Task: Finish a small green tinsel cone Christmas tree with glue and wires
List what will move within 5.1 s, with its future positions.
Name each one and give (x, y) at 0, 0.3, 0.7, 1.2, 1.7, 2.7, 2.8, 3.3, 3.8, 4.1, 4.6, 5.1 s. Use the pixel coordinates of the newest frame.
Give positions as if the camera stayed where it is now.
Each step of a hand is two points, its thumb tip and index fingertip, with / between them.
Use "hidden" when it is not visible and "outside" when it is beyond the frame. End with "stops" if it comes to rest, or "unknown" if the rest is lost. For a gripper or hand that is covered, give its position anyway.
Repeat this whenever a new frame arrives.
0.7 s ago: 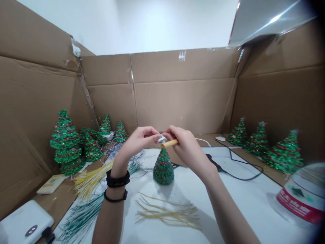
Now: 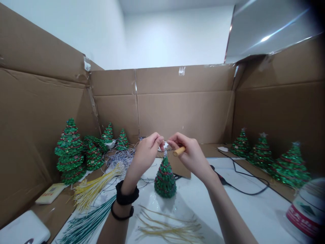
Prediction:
wooden-handled craft tool: (180, 150) (182, 152) (184, 152) (185, 152) (188, 154) (188, 173) (184, 178) (182, 177) (183, 177) (181, 176) (179, 177) (177, 179)
left hand: (162, 136)/(162, 148) (159, 134)/(160, 146) (162, 135)/(163, 144) (166, 134)/(161, 145) (161, 134)/(163, 146) (164, 182)/(171, 175) (164, 182)/(172, 176) (166, 182)/(171, 174) (170, 187)/(173, 175) (170, 186)/(174, 176) (172, 184)/(172, 173) (154, 167)/(155, 172)
right hand: (168, 141)/(170, 148) (168, 141)/(170, 148) (170, 141)/(170, 147) (171, 140)/(171, 146) (175, 141)/(174, 147) (182, 174)/(184, 177) (180, 180)/(182, 183) (180, 181)/(181, 184) (182, 181)/(182, 183) (180, 179)/(180, 182) (180, 179)/(177, 178) (184, 183)/(175, 174)

